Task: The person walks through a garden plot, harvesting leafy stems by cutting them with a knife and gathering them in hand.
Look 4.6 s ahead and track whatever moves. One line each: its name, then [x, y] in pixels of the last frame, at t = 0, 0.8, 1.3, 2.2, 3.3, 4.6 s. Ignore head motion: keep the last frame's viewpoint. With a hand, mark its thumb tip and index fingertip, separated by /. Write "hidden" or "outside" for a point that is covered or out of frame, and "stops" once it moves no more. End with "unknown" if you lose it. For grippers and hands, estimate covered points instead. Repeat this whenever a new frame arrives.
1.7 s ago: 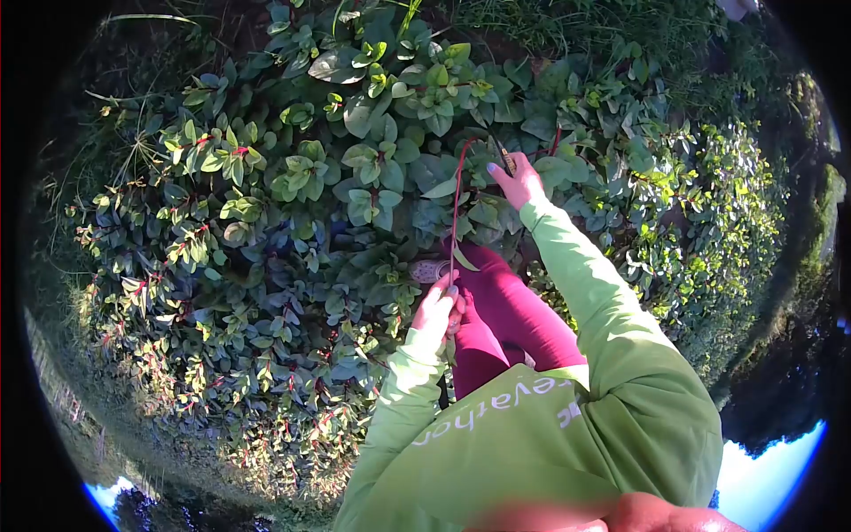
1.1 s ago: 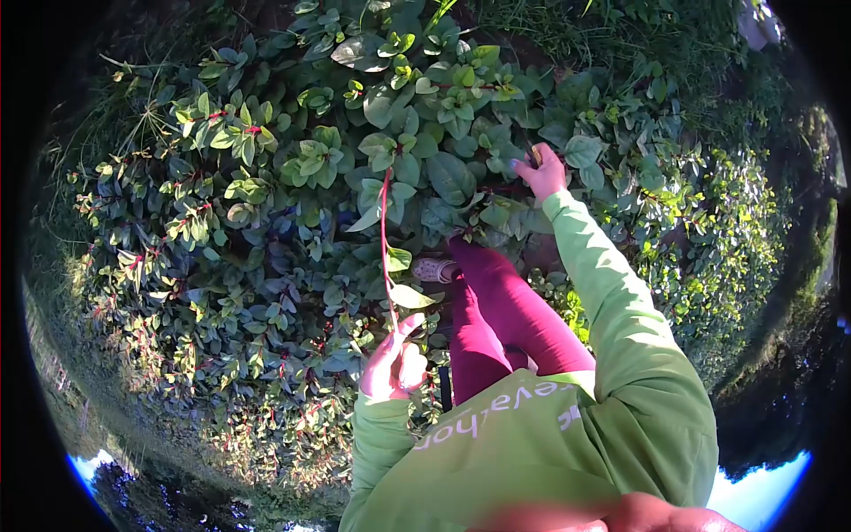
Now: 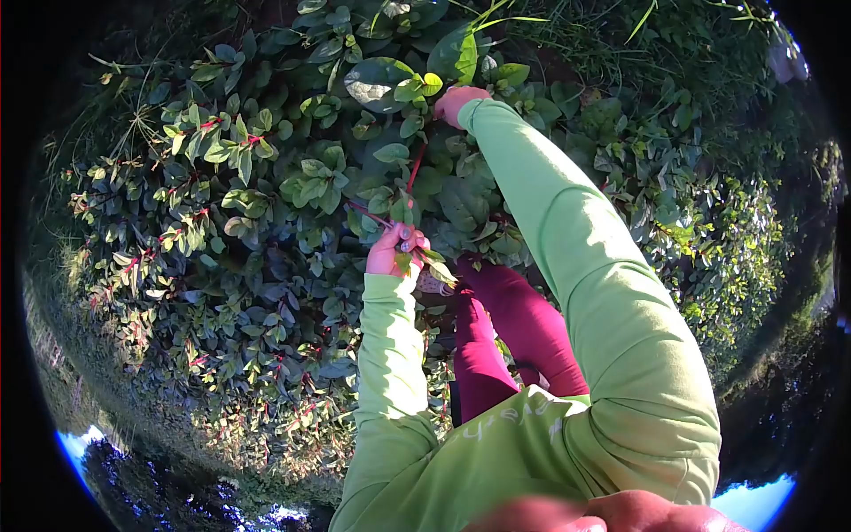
knife with a yellow-and-black handle: hidden [360, 5] [408, 43] hidden hidden [339, 151]
bunch of leafy red stems: [403, 226] [347, 186] [403, 132] [335, 257] [356, 175] [293, 397]
left hand: [399, 222]/[408, 210] [339, 174]/[366, 159] [398, 128]/[412, 125] [331, 257]/[350, 268] [348, 160]/[357, 150] [301, 413]/[299, 404]
right hand: [453, 113]/[439, 112] [378, 29]/[382, 9] [410, 58]/[417, 43] outside [367, 67]/[353, 62] [340, 188]/[355, 180]

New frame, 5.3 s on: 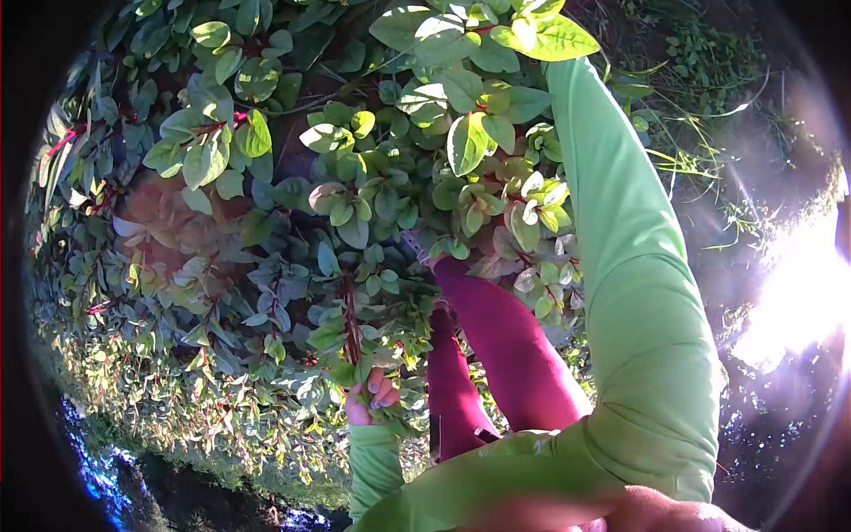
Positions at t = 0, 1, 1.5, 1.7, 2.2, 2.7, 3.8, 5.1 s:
knife with a yellow-and-black handle: hidden hidden [534, 201] hidden hidden hidden [420, 254] [572, 69]
bunch of leafy red stems: [354, 346] [503, 243] [496, 254] [541, 200] [526, 204] [497, 259] [424, 175] [403, 330]
left hand: [358, 380]/[364, 384] [494, 230]/[516, 225] [524, 227]/[525, 222] [569, 240]/[553, 230] [527, 244]/[515, 224] [499, 268]/[512, 260] [415, 189]/[430, 177] [417, 369]/[431, 356]
right hand: [523, 18]/[534, 14] [530, 216]/[529, 208] [521, 214]/[523, 208] [510, 225]/[513, 218] [508, 271]/[513, 257] [563, 201]/[563, 176] [428, 261]/[426, 243] [546, 103]/[558, 89]

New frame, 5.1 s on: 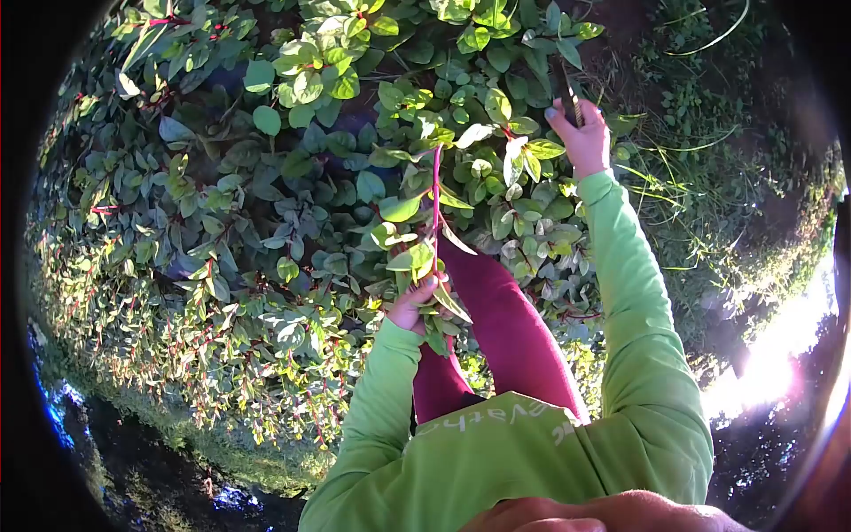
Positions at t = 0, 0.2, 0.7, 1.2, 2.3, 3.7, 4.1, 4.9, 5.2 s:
knife with a yellow-and-black handle: [572, 98] [464, 212] [396, 293] [369, 350] [342, 378] [208, 372] [222, 341] [274, 247] [251, 269]
bunch of leafy red stems: [425, 246] [417, 280] [381, 377] [423, 428] [428, 415] hidden hidden hidden hidden
bunch of leafy red stems: hidden hidden hidden hidden hidden [246, 367] [246, 380] [255, 382] [258, 340]
left hand: [430, 277]/[440, 273] [433, 310]/[446, 304] [403, 388]/[409, 386] [439, 432]/[443, 429] [445, 412]/[447, 409] [246, 369]/[243, 362] [248, 385]/[246, 374] [260, 391]/[255, 375] [262, 344]/[260, 325]
right hand: [552, 115]/[561, 109] [455, 231]/[462, 217] [402, 309]/[403, 291] [379, 357]/[374, 347] [369, 390]/[361, 380] [210, 375]/[205, 368] [229, 329]/[231, 326] [281, 262]/[279, 248] [266, 289]/[269, 276]

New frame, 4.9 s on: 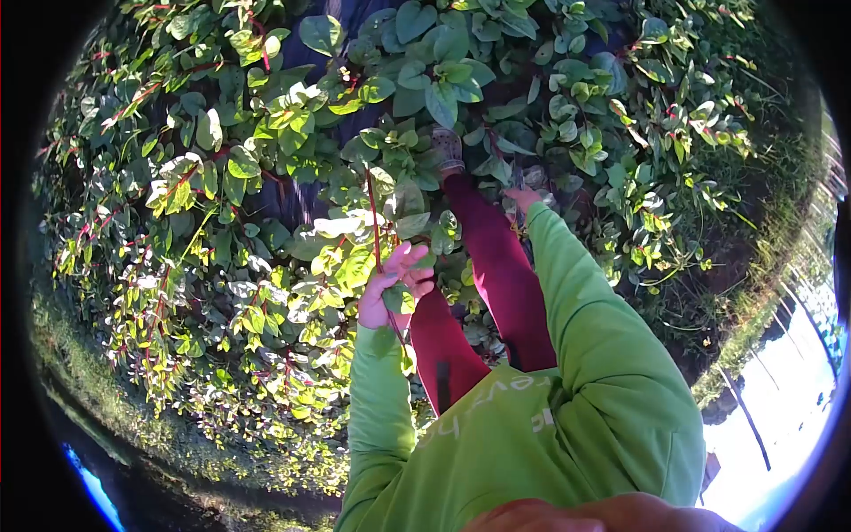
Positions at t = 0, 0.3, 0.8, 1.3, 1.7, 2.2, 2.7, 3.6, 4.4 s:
knife with a yellow-and-black handle: [517, 186] [501, 167] [518, 181] [476, 164] [595, 139] [547, 150] [574, 141] [618, 126] hidden
bunch of leafy red stems: [379, 246] [417, 206] [438, 188] [428, 185] [463, 193] [515, 134] [498, 129] [547, 114] [559, 100]
left hand: [392, 271]/[406, 241] [441, 223]/[447, 203] [457, 191]/[466, 192] [439, 186]/[449, 187] [474, 206]/[487, 211] [535, 137]/[538, 148] [508, 150]/[508, 148] [559, 121]/[565, 143] [579, 139]/[574, 145]
right hand: [502, 196]/[504, 185] [488, 194]/[493, 189] [516, 192]/[521, 178] [490, 169]/[488, 160] [587, 150]/[600, 144] [551, 174]/[555, 169] [520, 98]/[517, 92] [611, 138]/[608, 139] [580, 80]/[574, 77]

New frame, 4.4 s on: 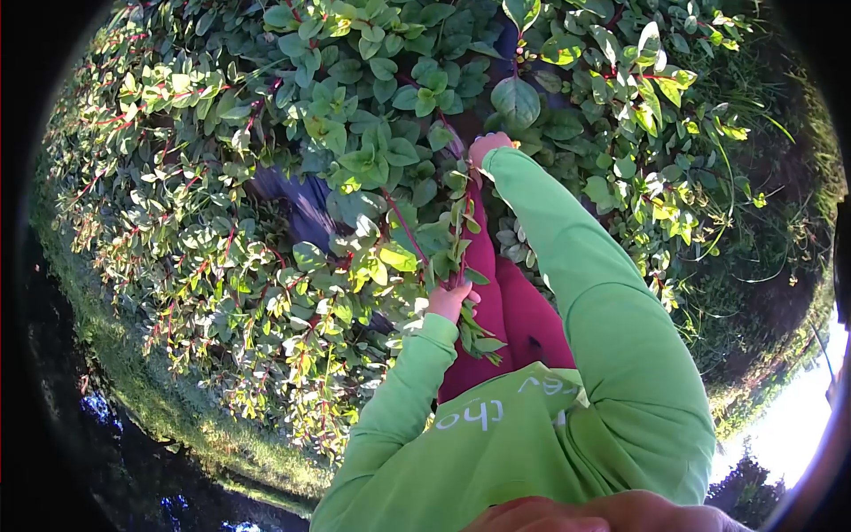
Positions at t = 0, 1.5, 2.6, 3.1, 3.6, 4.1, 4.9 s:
knife with a yellow-and-black handle: hidden hidden [256, 169] [313, 91] [314, 84] [315, 78] [326, 75]
bunch of leafy red stems: [439, 259] [381, 168] [313, 205] [311, 167] [304, 184] [189, 264] [289, 149]
left hand: [467, 282]/[468, 285] [399, 179]/[408, 179] [310, 232]/[329, 220] [322, 194]/[332, 181] [311, 213]/[324, 196] [215, 311]/[208, 286] [288, 160]/[304, 150]
right hand: [481, 161]/[477, 158] [382, 92]/[375, 86] [287, 166]/[281, 166] [330, 102]/[331, 89] [368, 70]/[357, 74] [312, 106]/[322, 97] [303, 95]/[302, 91]

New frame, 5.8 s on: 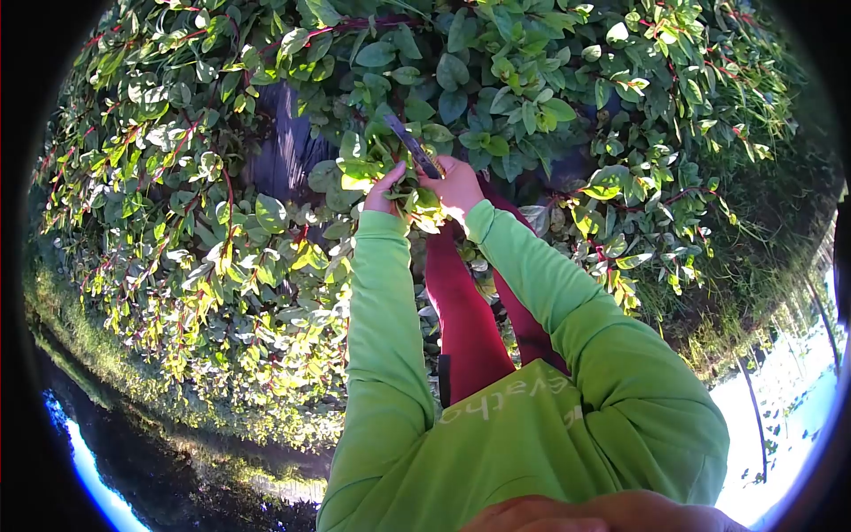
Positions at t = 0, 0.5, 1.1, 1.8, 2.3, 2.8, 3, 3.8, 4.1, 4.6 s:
knife with a yellow-and-black handle: [414, 148] [392, 90] [426, 178] [440, 165] [565, 238] [634, 287] [608, 292] [698, 269] [725, 180] [676, 163]
bunch of leafy red stems: [387, 170] [378, 176] [322, 233] [393, 249] [385, 287] [495, 292] [523, 289] [612, 268] [633, 251] [644, 227]
left hand: [397, 163]/[410, 164] [380, 179]/[392, 180] [356, 248]/[362, 231] [408, 280]/[414, 289] [389, 335]/[393, 341] [465, 347]/[478, 334] [493, 336]/[501, 320] [598, 286]/[601, 285] [621, 278]/[626, 277] [636, 249]/[645, 249]
right hand: [418, 177]/[421, 170] [401, 100]/[402, 88] [428, 205]/[441, 193] [450, 182]/[446, 168] [514, 182]/[512, 175] [620, 293]/[622, 294] [601, 299]/[598, 302] [689, 268]/[689, 264] [719, 199]/[724, 186] [675, 181]/[676, 172]

